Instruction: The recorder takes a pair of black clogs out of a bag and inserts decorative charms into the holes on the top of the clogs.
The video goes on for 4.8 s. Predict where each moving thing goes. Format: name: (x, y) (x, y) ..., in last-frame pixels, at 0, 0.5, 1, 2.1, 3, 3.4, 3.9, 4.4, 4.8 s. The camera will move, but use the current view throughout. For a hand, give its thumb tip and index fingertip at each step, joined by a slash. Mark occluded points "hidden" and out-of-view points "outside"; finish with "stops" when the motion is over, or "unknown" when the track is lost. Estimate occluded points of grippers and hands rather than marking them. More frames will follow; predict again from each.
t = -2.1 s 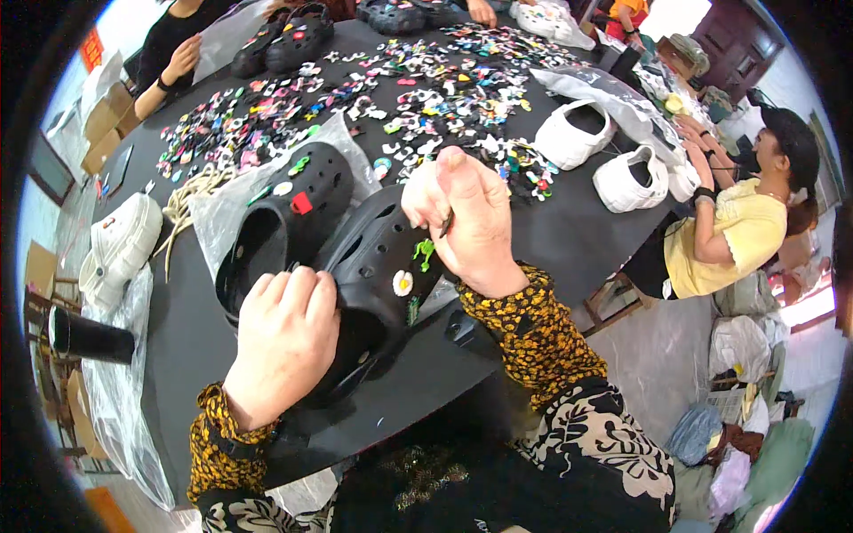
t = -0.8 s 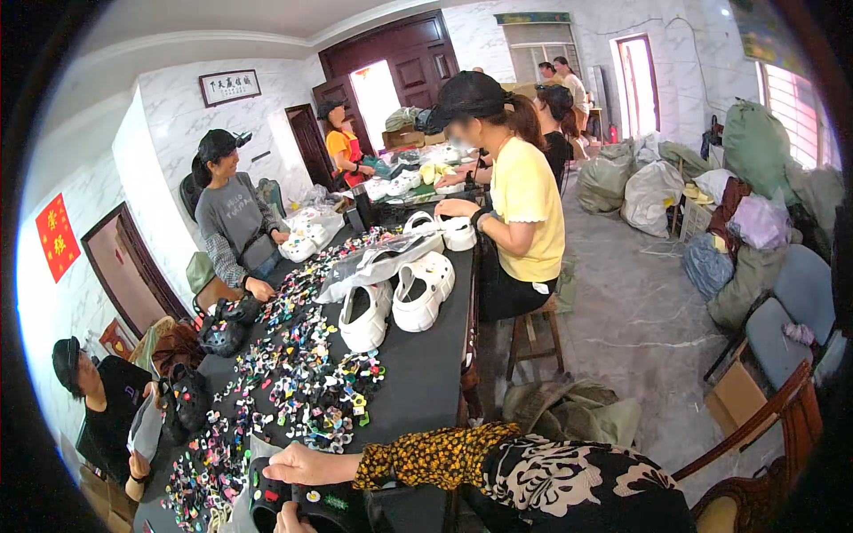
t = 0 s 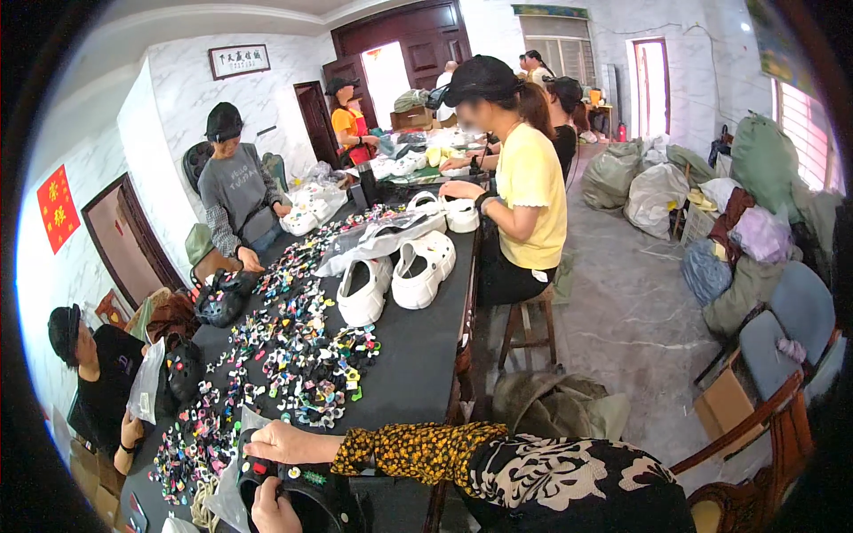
left hand: (278, 497)/(275, 478) (282, 501)/(278, 482) (290, 498)/(283, 486) (297, 504)/(282, 491) (288, 513)/(275, 483) (285, 504)/(279, 505) (256, 532)/(249, 516) outside outside
right hand: (246, 447)/(270, 451) (248, 449)/(271, 454) (249, 452)/(274, 457) (252, 455)/(274, 456) (252, 451)/(275, 455) (246, 428)/(273, 450) (278, 460)/(311, 481) (351, 353)/(350, 369) (356, 378)/(347, 383)

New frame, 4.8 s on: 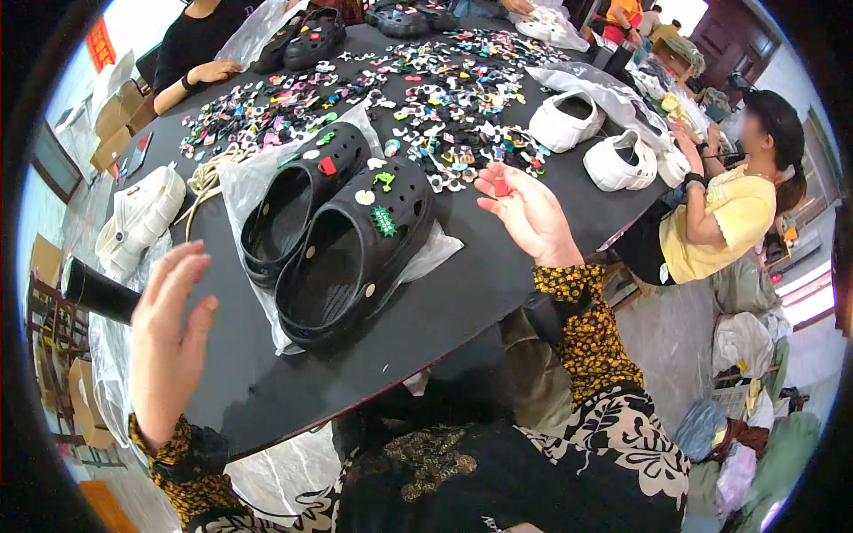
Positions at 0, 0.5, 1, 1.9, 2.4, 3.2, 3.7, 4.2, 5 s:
black clog with red bag charm: (301, 197) (301, 197) (301, 197) (301, 197) (309, 171) (295, 170) (296, 174) stops
green Bonus Point charm: (288, 161) (288, 161) (288, 161) (288, 161) (288, 161) (277, 142) stops
small red charm: (501, 188) (477, 198) hidden hidden hidden hidden hidden hidden hidden
left hand: (201, 304)/(201, 257) (156, 367)/(156, 222) (62, 280)/(98, 154) (278, 182)/(289, 190) (312, 166)/(319, 165) (306, 167)/(312, 176) (298, 163)/(299, 176) (298, 167)/(299, 173) (302, 161)/(305, 168)
right hand: (508, 173)/(494, 169) (480, 198)/(467, 183) (482, 213)/(467, 201) (423, 108)/(398, 108) (328, 168)/(315, 153) (324, 178)/(310, 153) (321, 182)/(310, 164) (325, 177)/(324, 174) (334, 178)/(328, 174)

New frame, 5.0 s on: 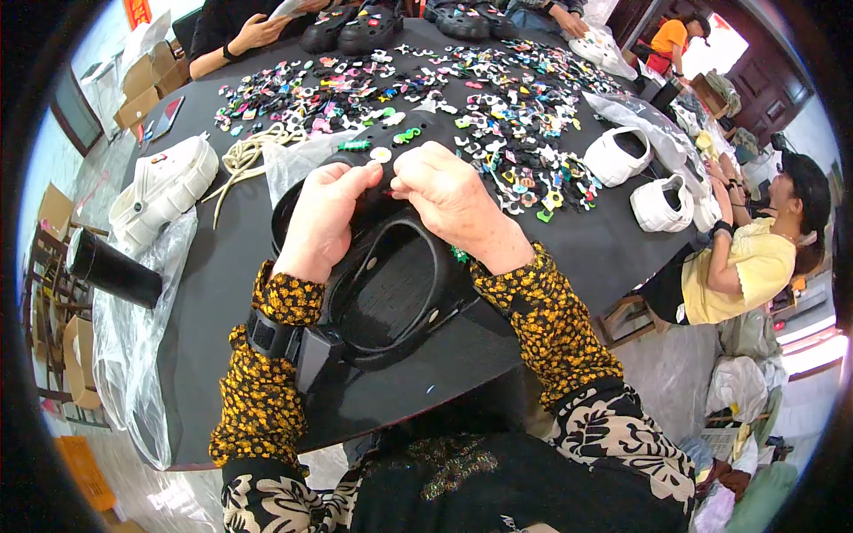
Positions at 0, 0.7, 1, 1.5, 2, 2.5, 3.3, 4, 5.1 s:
black clog with red bag charm: (371, 184) (366, 175) (368, 175) (382, 167) (379, 158) (383, 162) (384, 153) (388, 162) (396, 170)
green Bonus Point charm: (355, 145) (341, 143) (349, 141) (364, 136) (390, 131) (395, 137) (403, 140) (420, 158) (433, 163)
small white charm: hidden (384, 110) (395, 113) (403, 110) (435, 111) (439, 118) (453, 124) (460, 132) (489, 127)
left hand: (372, 163)/(374, 171) (362, 164)/(367, 166) (369, 161)/(371, 168) (373, 157)/(374, 171) (399, 186)/(408, 178) (399, 191)/(410, 186) (397, 203)/(405, 187) (412, 222)/(394, 218) (423, 229)/(411, 220)
right hand: (407, 189)/(403, 184) (401, 197)/(399, 194) (404, 193)/(402, 190) (440, 160)/(433, 150) (437, 167)/(430, 144) (417, 175)/(416, 154) (461, 144)/(467, 113) (466, 145)/(472, 127) (496, 120)/(498, 123)

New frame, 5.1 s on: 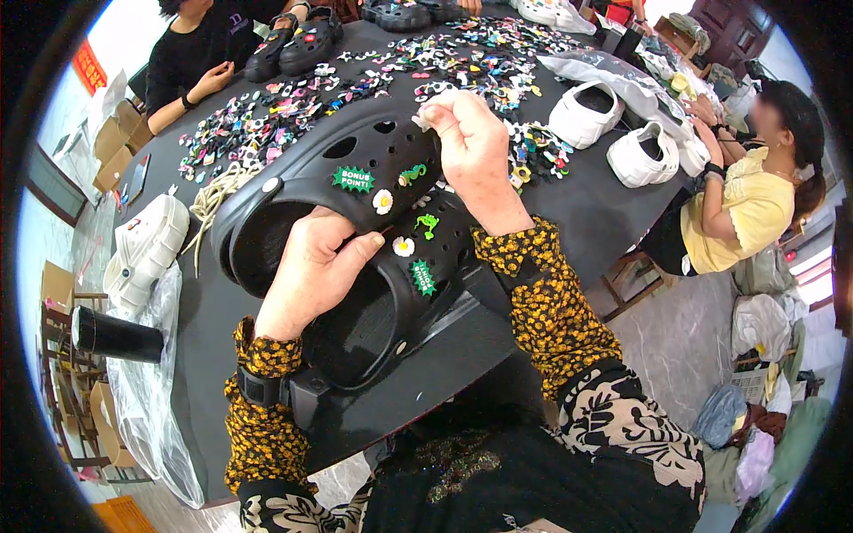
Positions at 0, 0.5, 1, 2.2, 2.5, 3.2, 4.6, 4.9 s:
black clog with red bag charm: (333, 189) (334, 185) (333, 184) (312, 194) (302, 188) (293, 196) (272, 205) (284, 197)
green Bonus Point charm: (353, 179) (334, 171) (320, 165) (331, 165) (330, 161) (316, 166) (290, 170) (286, 172)
left hand: (374, 241)/(363, 235) (365, 231)/(364, 223) (347, 214)/(356, 206) (356, 219)/(352, 213) (357, 222)/(347, 217) (319, 182)/(329, 205) (287, 185)/(295, 187) (277, 178)/(287, 178)
right hand: (427, 111)/(431, 113) (433, 105)/(427, 113) (442, 102)/(427, 114) (350, 184)/(343, 153) (354, 180)/(337, 157) (342, 172)/(340, 161) (317, 162)/(310, 159) (305, 184)/(306, 169)

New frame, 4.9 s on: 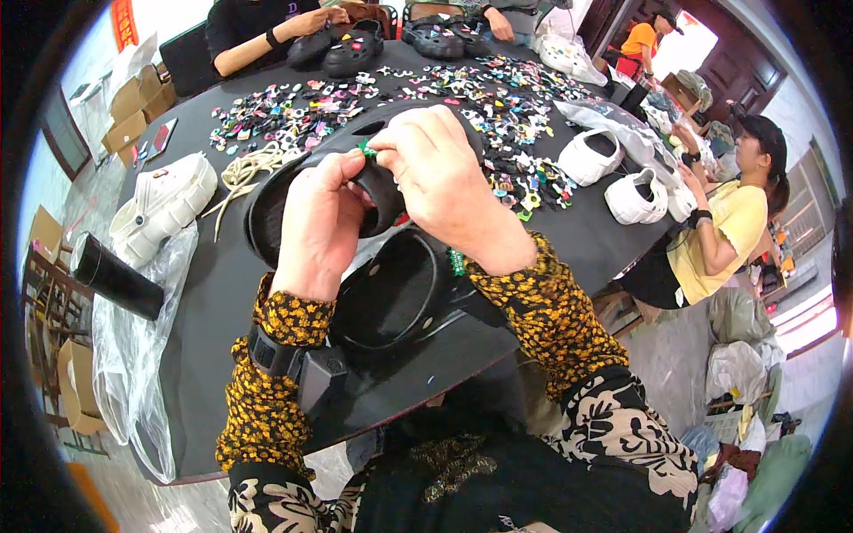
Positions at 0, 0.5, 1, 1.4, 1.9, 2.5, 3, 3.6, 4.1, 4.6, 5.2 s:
black clog with red bag charm: (353, 171) (339, 159) (333, 161) (350, 162) (352, 161) (352, 167) (323, 163) (306, 163) (326, 165) (334, 168) (360, 187)
green Bonus Point charm: (367, 148) (378, 139) (380, 143) (381, 147) (382, 153) (384, 156) (371, 155) (376, 149) hidden hidden hidden
left hand: (352, 153)/(360, 155) (363, 149)/(375, 149) (359, 156)/(369, 148) (355, 158)/(359, 163) (368, 156)/(382, 165) (363, 161)/(364, 159) (350, 155)/(359, 155) (358, 154)/(367, 159) (353, 156)/(359, 151) (324, 137)/(326, 135) (344, 163)/(347, 169)
right hand: (385, 161)/(391, 148) (389, 155)/(399, 144) (396, 140)/(399, 136) (397, 147)/(398, 141) (402, 150)/(405, 144) (404, 154)/(406, 149) (383, 170)/(391, 150) (382, 169)/(395, 147) (389, 166)/(399, 158) (459, 124)/(462, 118) (526, 208)/(522, 200)

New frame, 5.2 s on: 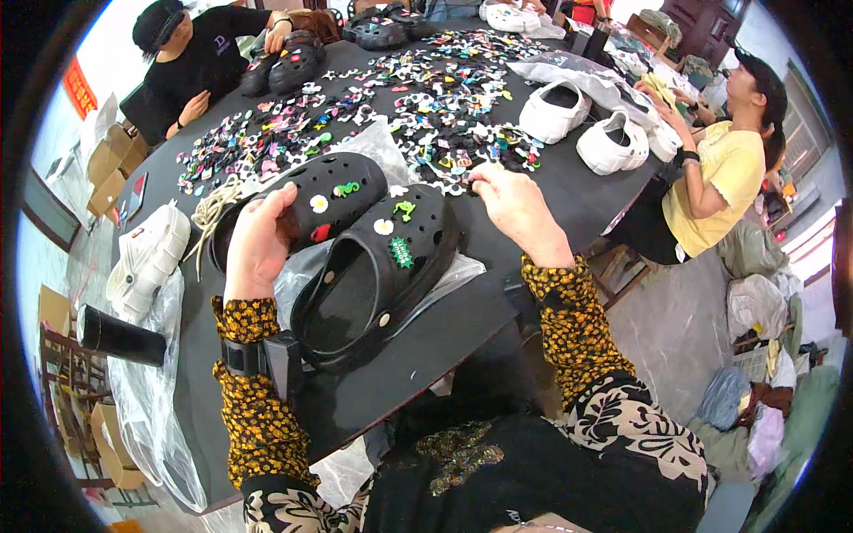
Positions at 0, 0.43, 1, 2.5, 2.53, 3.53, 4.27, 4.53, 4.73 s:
black clog with green frog charm: (375, 273) (375, 273) (375, 273) (375, 273) (378, 285) (363, 254) (362, 254) (351, 252) (354, 258)
left hand: (285, 183)/(291, 188) (278, 194)/(286, 198) (278, 188)/(290, 197) (333, 264)/(345, 270) (346, 278)/(359, 283) (378, 226)/(380, 217) (357, 220)/(366, 231) (345, 215)/(359, 218) (345, 219)/(356, 227)
right hand: (481, 182)/(476, 174) (464, 179)/(467, 179) (402, 132)/(405, 143) (379, 186)/(384, 192) (377, 185)/(383, 191) (393, 167)/(400, 174) (421, 133)/(426, 157) (401, 150)/(407, 161) (373, 194)/(383, 185)

